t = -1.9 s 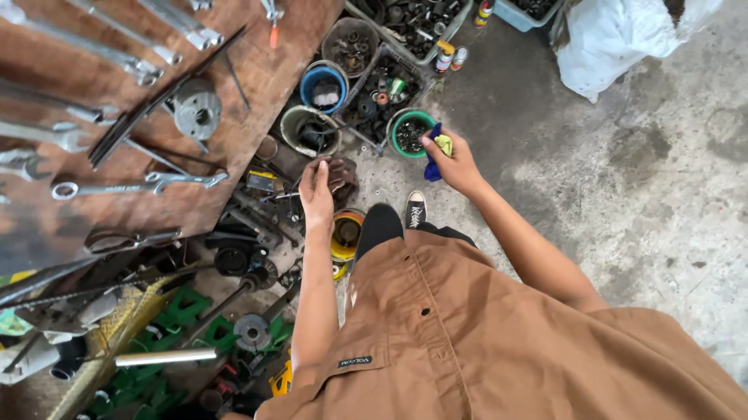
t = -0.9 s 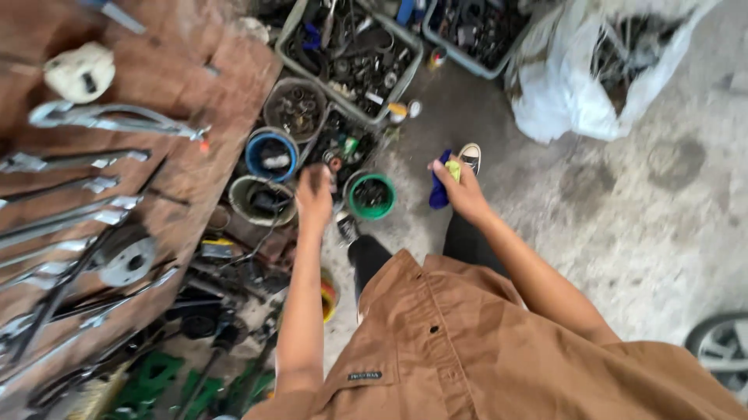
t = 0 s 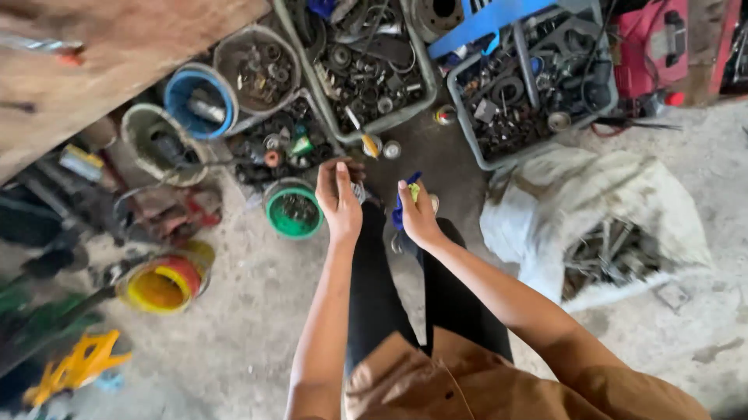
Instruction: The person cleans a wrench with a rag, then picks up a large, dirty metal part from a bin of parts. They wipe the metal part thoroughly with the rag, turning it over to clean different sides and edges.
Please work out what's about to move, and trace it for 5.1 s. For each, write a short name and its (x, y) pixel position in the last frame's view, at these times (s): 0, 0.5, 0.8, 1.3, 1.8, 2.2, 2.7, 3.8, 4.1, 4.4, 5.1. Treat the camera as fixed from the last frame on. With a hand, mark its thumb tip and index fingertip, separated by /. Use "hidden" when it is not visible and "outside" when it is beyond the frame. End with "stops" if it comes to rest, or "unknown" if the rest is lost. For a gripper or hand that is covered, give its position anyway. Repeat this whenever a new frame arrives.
blue and yellow rag: (407, 201) (394, 97) (388, 76) (394, 77) (381, 69) (391, 93) (404, 123) (428, 159) (432, 166) (434, 155) (424, 141)
long metal wrench-like rod: (374, 29) (374, 29) (374, 29) (385, 53) (383, 49) (376, 66) (380, 71) (396, 104) (403, 110) stops
left hand: (340, 159)/(350, 158) (340, 95)/(338, 92) (354, 117)/(333, 104) (362, 111)/(344, 102) (375, 114)/(355, 108) (370, 107)/(351, 101) (350, 111)/(329, 104) (370, 112)/(351, 106) (383, 116)/(364, 107) (393, 113)/(373, 108) (401, 84)/(411, 98)
right hand: (402, 178)/(402, 189) (388, 87)/(391, 91) (378, 68)/(385, 70) (384, 68)/(382, 69) (372, 68)/(376, 74) (367, 99)/(370, 100) (398, 94)/(399, 98) (433, 118)/(434, 126) (421, 151)/(421, 152) (426, 162)/(428, 164) (412, 144)/(415, 138)

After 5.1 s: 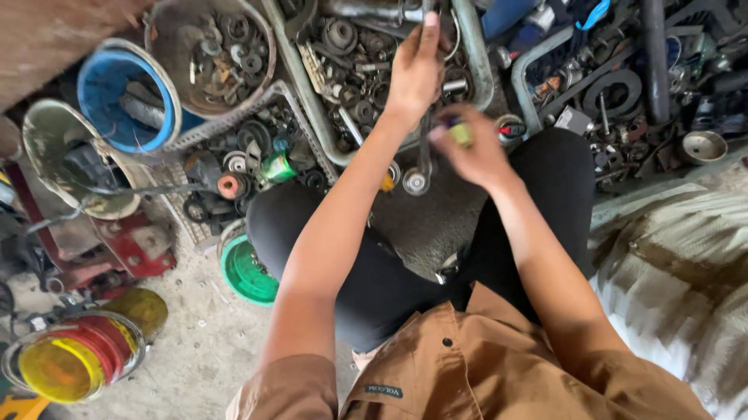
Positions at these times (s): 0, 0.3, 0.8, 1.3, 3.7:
blue and yellow rag: (458, 132) (535, 67) (519, 74) (542, 97) (489, 79)
long metal wrench-like rod: (428, 76) (469, 93) (482, 132) (541, 103) (453, 21)
left hand: (431, 22)/(442, 54) (448, 64)/(465, 128) (480, 105)/(470, 158) (409, 57)/(453, 86) outside
right hand: (438, 135)/(442, 126) (586, 49)/(557, 43) (539, 39)/(526, 46) (565, 57)/(555, 53) (489, 56)/(501, 57)

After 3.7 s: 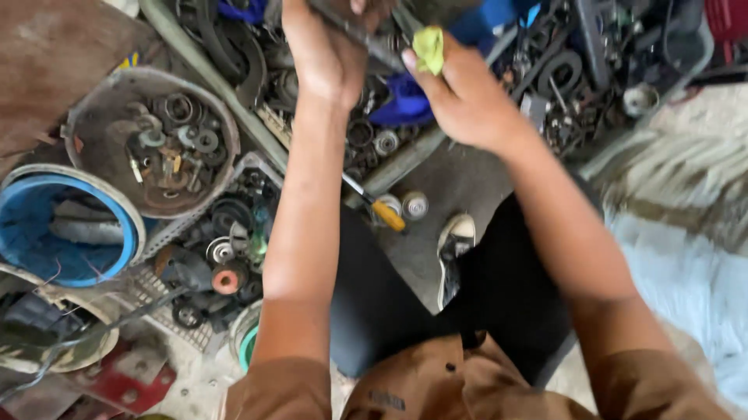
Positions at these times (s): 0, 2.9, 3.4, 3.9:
blue and yellow rag: (415, 79) (309, 21) (328, 22) (346, 22)
long metal wrench-like rod: (362, 37) (268, 24) (285, 20) (306, 27)
left hand: outside outside outside/(311, 6) outside

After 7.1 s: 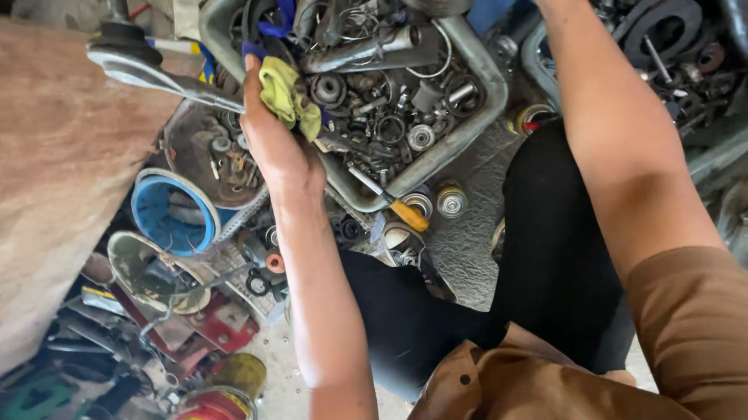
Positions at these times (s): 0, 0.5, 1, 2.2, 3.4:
blue and yellow rag: (280, 87) (283, 79) (297, 68) (356, 79) (370, 69)
long metal wrench-like rod: (234, 103) (234, 98) (275, 91) (334, 97) (379, 85)
left hand: (247, 65)/(278, 51) (246, 67)/(266, 62) (252, 46)/(274, 42) (323, 31)/(336, 41) (401, 104)/(400, 122)

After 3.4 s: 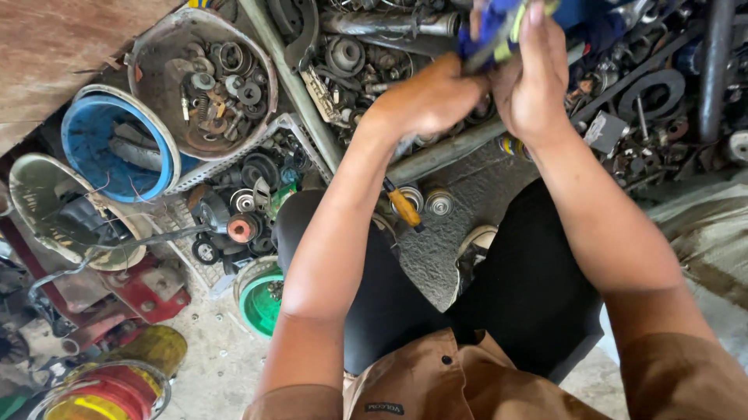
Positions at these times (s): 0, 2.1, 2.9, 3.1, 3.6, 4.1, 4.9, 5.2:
blue and yellow rag: (497, 33) (440, 107) (430, 107) (438, 99) (482, 31) (489, 22) (498, 12) outside
long metal wrench-like rod: (482, 56) (401, 49) (397, 67) (394, 66) (364, 52) (378, 47) (371, 11) outside
right hand: (542, 7)/(493, 8) (438, 90)/(431, 111) (403, 137)/(455, 122) (410, 125)/(455, 111) (486, 22)/(478, 0) unknown

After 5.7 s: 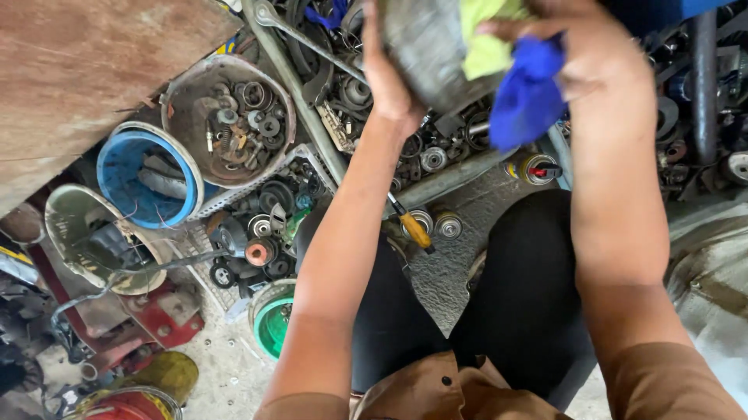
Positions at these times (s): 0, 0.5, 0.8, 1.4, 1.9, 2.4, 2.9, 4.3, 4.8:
blue and yellow rag: (514, 72) (481, 36) (448, 33) (378, 28) (367, 45) (370, 63) (399, 30) (400, 66) (378, 56)
large dirty metal drum: (442, 47) (430, 97) (405, 88) (374, 71) (354, 66) (347, 55) (348, 44) (350, 41) (361, 47)
left hand: (365, 18)/(425, 14) (398, 55)/(442, 43) (389, 36)/(441, 20) (352, 27)/(389, 8) (330, 30)/(372, 14) (280, 36)/outside (269, 27)/outside (244, 46)/outside (276, 49)/(322, 11)
right hand: (500, 27)/(493, 6) (489, 12)/outside (438, 45)/(445, 15) (396, 53)/(383, 8) (395, 68)/(375, 13) (412, 100)/(386, 72) (423, 100)/(399, 74) (418, 82)/(422, 69) (402, 85)/(410, 66)

